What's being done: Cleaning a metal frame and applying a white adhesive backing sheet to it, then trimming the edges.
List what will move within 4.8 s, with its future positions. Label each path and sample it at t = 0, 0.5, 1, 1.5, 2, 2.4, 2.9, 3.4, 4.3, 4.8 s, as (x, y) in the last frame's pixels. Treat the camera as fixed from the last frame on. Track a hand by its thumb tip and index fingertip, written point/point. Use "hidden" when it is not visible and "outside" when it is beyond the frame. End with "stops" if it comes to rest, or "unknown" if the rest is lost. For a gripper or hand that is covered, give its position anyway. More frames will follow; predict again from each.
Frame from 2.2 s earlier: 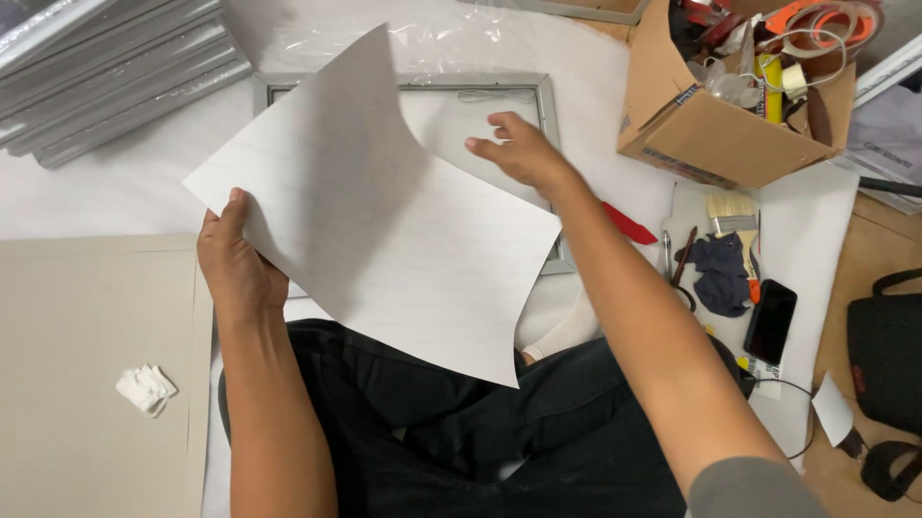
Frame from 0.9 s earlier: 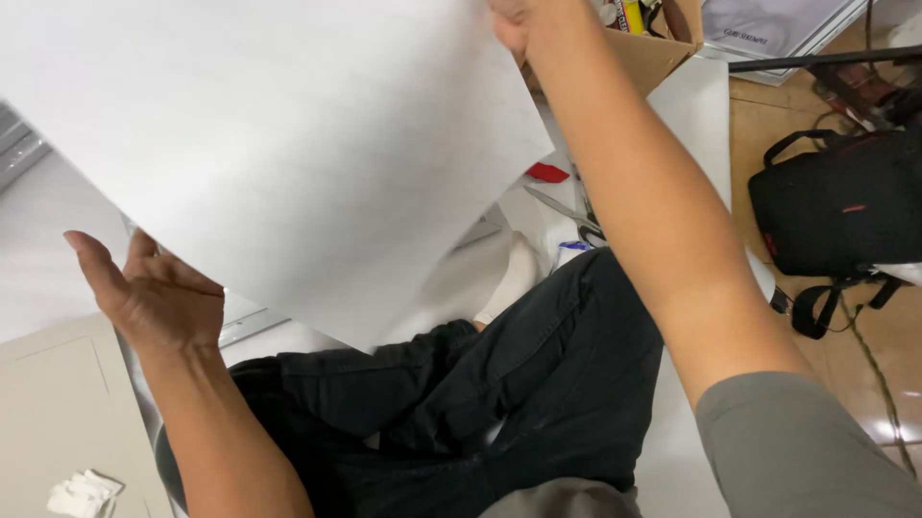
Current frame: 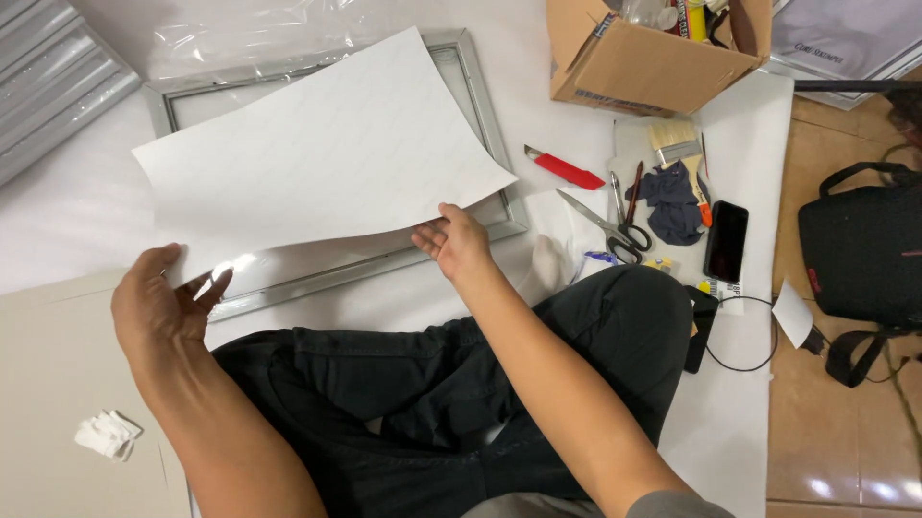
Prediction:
large white backing sheet: (317, 155) (304, 187) (297, 186) (296, 184) (292, 198) (284, 195) (282, 202) (279, 199) (316, 207) (354, 197)
black-handled scissors: (611, 230) (611, 230) (605, 225) (600, 232) (679, 172) (510, 240) (488, 251) (478, 240) (653, 242) (630, 242)
left hand: (160, 246)/(170, 241) (380, 217)/(390, 238) (417, 219)/(421, 232) (459, 227)/(458, 230) (450, 222)/(455, 223) (450, 222)/(444, 217) (451, 229)/(441, 220) (449, 224)/(437, 212) (470, 237)/(473, 240) (479, 241)/(478, 249)
right hand: (446, 206)/(436, 206) (408, 233)/(411, 235) (622, 242)/(629, 221) (617, 254)/(618, 221) (668, 195)/(670, 176) (512, 247)/(495, 247) (478, 263)/(475, 257) (468, 250)/(465, 244) (636, 266)/(668, 250) (658, 285)/(688, 264)

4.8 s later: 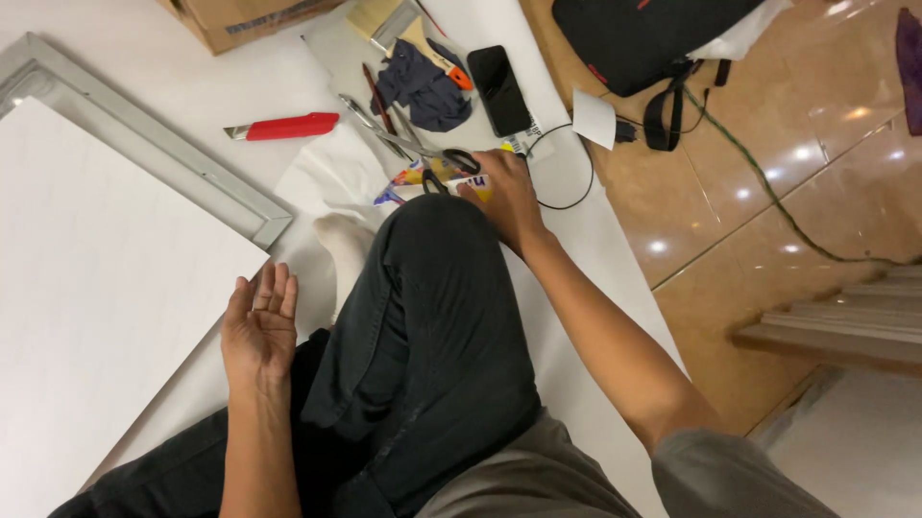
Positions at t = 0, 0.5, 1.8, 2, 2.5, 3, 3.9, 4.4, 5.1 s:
large white backing sheet: (79, 309) (95, 293) (12, 330) outside stops
left hand: (234, 280)/(247, 284) (248, 287)/(262, 290) (245, 270)/(264, 265) (248, 264)/(283, 260) (58, 278)/(69, 274) (110, 267)/(43, 229) unknown
right hand: (461, 191)/(475, 153) (618, 195)/(627, 191) (445, 45)/(441, 36) outside (108, 142)/(120, 132) (116, 235)/(119, 213) (148, 192)/(159, 176) (236, 160)/(242, 133) (249, 158)/(241, 130)

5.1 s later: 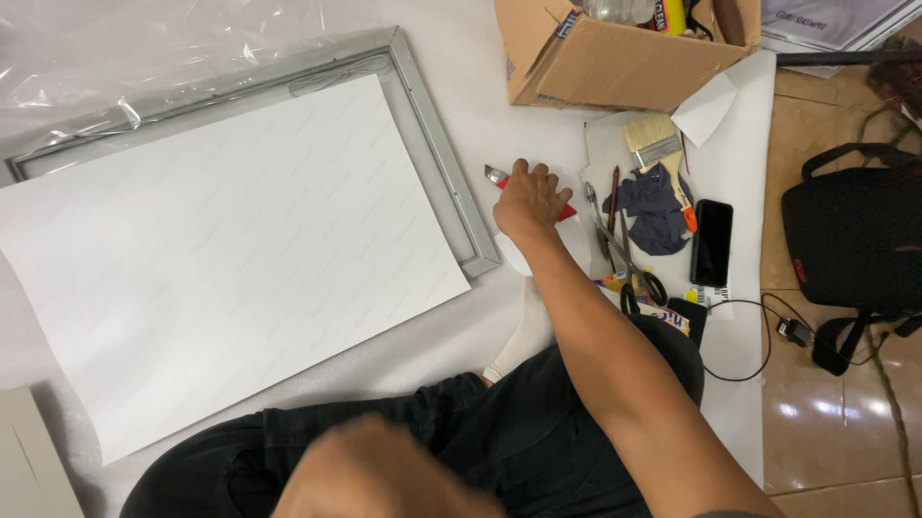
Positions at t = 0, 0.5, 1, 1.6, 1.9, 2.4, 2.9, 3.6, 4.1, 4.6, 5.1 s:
red utility knife: (530, 193) (528, 199) (531, 199) (541, 200) (539, 199) (574, 206) (527, 197) stops
left hand: (423, 513)/(426, 497) (432, 279)/(428, 269) (441, 278)/(448, 260) (454, 289)/(457, 284) (455, 292)/(456, 289) (454, 295)/(454, 293) (432, 285)/(434, 281) (454, 281)/(439, 247) (453, 280)/(439, 248) (454, 281)/(440, 248) (430, 276)/(443, 236)
right hand: (516, 203)/(520, 177) (507, 207)/(519, 183) (488, 194)/(505, 173) (480, 193)/(496, 176) (479, 193)/(496, 173) (509, 140)/(609, 86) (510, 203)/(525, 179) (511, 198)/(526, 171) (499, 200)/(521, 178) stops

